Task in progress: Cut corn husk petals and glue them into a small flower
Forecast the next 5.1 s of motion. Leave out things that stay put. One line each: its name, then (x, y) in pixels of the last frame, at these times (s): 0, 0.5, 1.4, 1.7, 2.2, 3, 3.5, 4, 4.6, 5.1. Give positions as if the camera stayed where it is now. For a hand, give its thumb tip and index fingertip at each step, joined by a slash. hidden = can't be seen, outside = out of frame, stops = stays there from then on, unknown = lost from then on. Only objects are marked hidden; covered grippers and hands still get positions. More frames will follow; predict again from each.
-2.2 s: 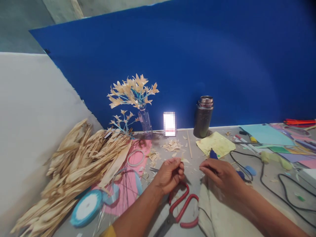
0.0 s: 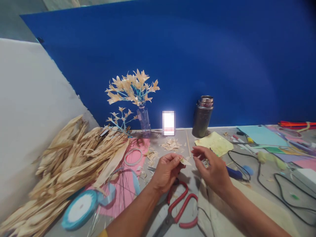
blue hot glue gun: (230, 171) (217, 164) (240, 149) (239, 149) (239, 148) (240, 150) (239, 149) (241, 148) (241, 148) (233, 152)
small corn husk flower: (185, 161) (192, 163) (204, 141) (208, 145) (199, 154) (202, 148) (206, 142) (224, 153) (212, 146) (206, 139)
corn husk petal: (188, 163) (194, 166) hidden hidden hidden hidden hidden hidden hidden hidden
left hand: (181, 158)/(182, 161) (191, 163)/(191, 166) (205, 139)/(203, 142) (209, 142)/(209, 144) (197, 152)/(195, 152) (202, 150)/(201, 150) (210, 144)/(203, 143) (230, 158)/(222, 157) (216, 145)/(207, 145) (209, 139)/(201, 141)
right hand: (196, 156)/(192, 150) (229, 173)/(220, 165) (237, 151)/(228, 155) (238, 149)/(227, 159) (236, 147)/(229, 159) (235, 148)/(227, 160) (232, 150)/(226, 155) (225, 152)/(227, 149) (229, 149)/(226, 151) (226, 154)/(222, 160)

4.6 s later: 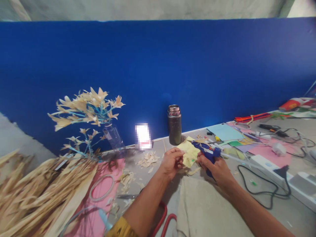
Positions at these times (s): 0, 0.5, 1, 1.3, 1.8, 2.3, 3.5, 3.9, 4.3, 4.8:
blue hot glue gun: (207, 152) (202, 158) (201, 158) (202, 158) (201, 157) hidden (203, 171) stops
small corn husk flower: (185, 155) (179, 149) (178, 149) (178, 148) (178, 147) (178, 147) (183, 166) (185, 171) (186, 170) (181, 168)
left hand: (187, 153)/(180, 155) (181, 148)/(175, 151) (181, 148)/(175, 151) (181, 148)/(176, 151) (180, 147)/(175, 150) (181, 148)/(177, 150) (181, 164)/(182, 170) (185, 174)/(183, 178) (186, 172)/(180, 176) (180, 171)/(178, 173)
right hand: (199, 155)/(198, 156) (197, 161)/(196, 167) (197, 162)/(194, 163) stops

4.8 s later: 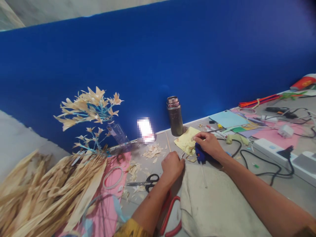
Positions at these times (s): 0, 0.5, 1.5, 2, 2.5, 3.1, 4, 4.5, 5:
small corn husk flower: (183, 157) (182, 150) (181, 147) (182, 148) (182, 150) stops
left hand: (182, 160)/(180, 162) (183, 150)/(178, 150) (182, 152)/(178, 147) (181, 151)/(180, 150) (182, 150)/(179, 150) (182, 150)/(179, 151) (183, 151)/(179, 152) (183, 152)/(180, 154) (183, 155)/(179, 151)
right hand: (194, 137)/(195, 141) (191, 137)/(192, 142) (184, 144)/(185, 148) (183, 145)/(185, 148) (182, 147)/(183, 149) (181, 151)/(182, 152) (182, 152)/(181, 152) (183, 149)/(184, 153) (182, 147)/(187, 154)

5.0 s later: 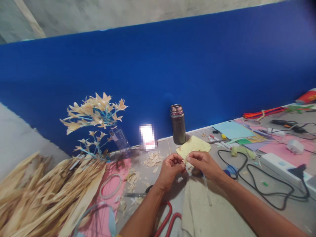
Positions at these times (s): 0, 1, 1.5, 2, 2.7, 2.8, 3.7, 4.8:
small corn husk flower: (187, 163) (188, 164) (184, 161) (176, 155) (157, 188) (156, 187) (135, 176) (159, 179)
corn husk petal: hidden hidden hidden hidden hidden hidden (161, 160) (163, 184)
left hand: (186, 166)/(182, 161) (185, 164)/(183, 163) (184, 162)/(179, 163) (179, 158)/(174, 158) (157, 192)/(154, 190) (156, 192)/(154, 191) (138, 179)/(136, 181) (162, 185)/(156, 184)
right hand: (186, 158)/(191, 166) (185, 158)/(189, 164) (185, 157)/(189, 164) (184, 161)/(188, 167) (183, 170)/(184, 173) (184, 168)/(185, 171) (159, 161)/(160, 158) (172, 189)/(164, 188)

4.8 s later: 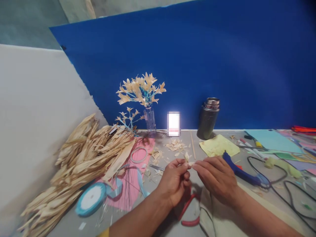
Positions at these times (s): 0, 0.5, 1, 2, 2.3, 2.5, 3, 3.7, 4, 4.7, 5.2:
blue hot glue gun: (235, 167) (229, 164) (229, 160) (230, 151) (231, 151) (231, 150) (233, 150) (231, 153) (221, 155) (215, 157) (226, 163)
small corn husk flower: (188, 159) (197, 142) (200, 143) (202, 141) (202, 141) (202, 140) (202, 140) (202, 141) (201, 140) stops
left hand: (192, 164)/(184, 162) (200, 142)/(193, 142) (202, 143)/(196, 142) (206, 142)/(200, 143) (206, 142)/(199, 142) (206, 142)/(199, 143) (205, 143)/(199, 143) (205, 142)/(199, 143) (205, 141)/(198, 142) stops
right hand: (200, 171)/(192, 168) (238, 171)/(232, 165) unknown

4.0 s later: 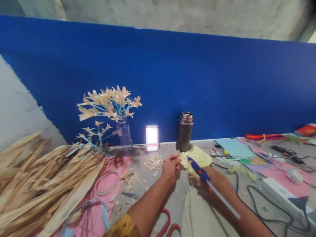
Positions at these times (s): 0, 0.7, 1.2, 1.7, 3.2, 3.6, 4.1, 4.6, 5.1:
blue hot glue gun: (198, 170) (193, 173) (204, 179) stops
small corn husk flower: (180, 155) (180, 155) (179, 153) (186, 158) (193, 165) (192, 165) (188, 158) (194, 167) (194, 167)
left hand: (183, 157)/(178, 158) (183, 157)/(176, 157) (183, 156)/(177, 156) (190, 160)/(183, 161) (195, 169)/(194, 168) (196, 172)/(194, 171) (193, 163)/(189, 166) (195, 164)/(193, 167) (198, 168)/(196, 168)
right hand: (199, 177)/(199, 176) (200, 179)/(196, 178) (212, 180)/(205, 176) (191, 163)/(191, 167) (209, 162)/(207, 162) (208, 163)/(208, 163) (206, 163)/(206, 163) (196, 163)/(197, 163) (196, 162)/(196, 163)

